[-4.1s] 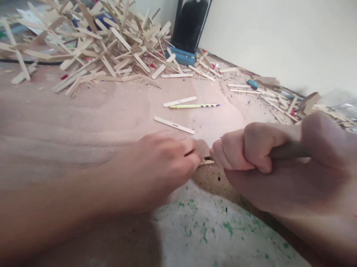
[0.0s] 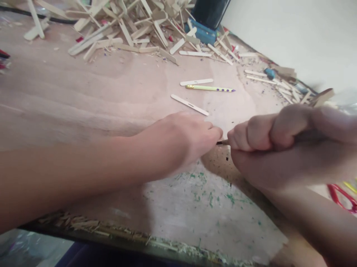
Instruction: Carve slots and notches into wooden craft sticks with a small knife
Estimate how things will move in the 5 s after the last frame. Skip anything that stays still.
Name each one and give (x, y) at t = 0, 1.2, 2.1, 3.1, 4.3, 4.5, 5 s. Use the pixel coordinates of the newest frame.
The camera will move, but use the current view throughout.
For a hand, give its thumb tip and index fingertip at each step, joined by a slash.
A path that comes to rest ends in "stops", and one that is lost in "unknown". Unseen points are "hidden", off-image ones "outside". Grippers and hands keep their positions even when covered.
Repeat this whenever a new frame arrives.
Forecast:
small carving knife with long olive handle: (284, 138) (315, 107) (315, 128) (295, 128) (288, 147) (287, 150) hidden
wooden craft stick: (218, 145) (217, 140) (213, 155) (211, 156) (211, 154) (211, 155) (202, 172)
left hand: (198, 144)/(198, 147) (201, 146)/(193, 157) (212, 169)/(219, 140) (211, 169)/(216, 142) (208, 167)/(212, 143) (212, 169)/(213, 145) (195, 152)/(207, 158)
right hand: (284, 98)/(293, 147) (353, 7)/(316, 127) unknown

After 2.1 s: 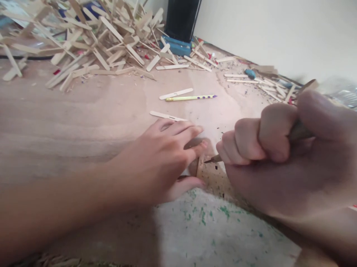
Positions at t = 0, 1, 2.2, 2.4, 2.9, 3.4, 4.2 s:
small carving knife with long olive handle: (273, 139) (253, 141) (247, 163) (245, 168) hidden hidden (263, 163)
wooden craft stick: (201, 165) (199, 166) (199, 163) (200, 165) (191, 185) (204, 164) (204, 166)
left hand: (201, 180)/(206, 148) (200, 180)/(203, 151) (198, 177)/(199, 152) (201, 180)/(201, 153) (181, 165)/(194, 168) (193, 161)/(188, 168) (190, 161)/(193, 170)

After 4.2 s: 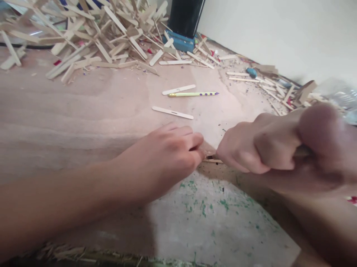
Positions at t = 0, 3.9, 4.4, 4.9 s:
small carving knife with long olive handle: (268, 154) (242, 127) (288, 110) (248, 96)
wooden craft stick: (206, 161) (200, 163) (201, 161) (194, 134)
left hand: (192, 156)/(195, 165) (172, 173)/(191, 168) (184, 151)/(192, 162) (185, 127)/(183, 137)

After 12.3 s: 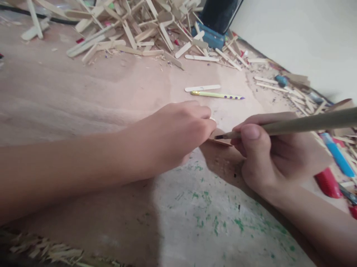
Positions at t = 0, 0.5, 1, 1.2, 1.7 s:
small carving knife with long olive handle: (284, 127) (283, 127) (278, 127) (276, 111) (293, 114)
left hand: (205, 135)/(196, 141) (199, 135)/(195, 142) (205, 135)/(198, 141) (201, 134)/(203, 138) (201, 133)/(206, 141)
right hand: (237, 130)/(235, 134) (240, 128)/(235, 132) (235, 127)/(232, 134) (238, 115)/(232, 128) (251, 115)/(243, 128)

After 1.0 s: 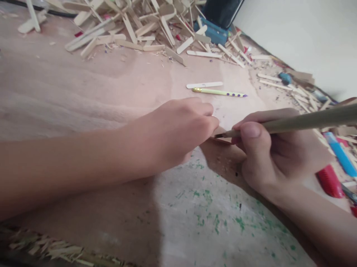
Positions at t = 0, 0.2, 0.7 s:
small carving knife with long olive handle: (284, 125) (283, 108) (301, 111)
left hand: (207, 133)/(200, 139) (203, 132)/(204, 136) (202, 131)/(207, 139)
right hand: (239, 124)/(236, 132) (242, 112)/(236, 126) (256, 113)/(247, 125)

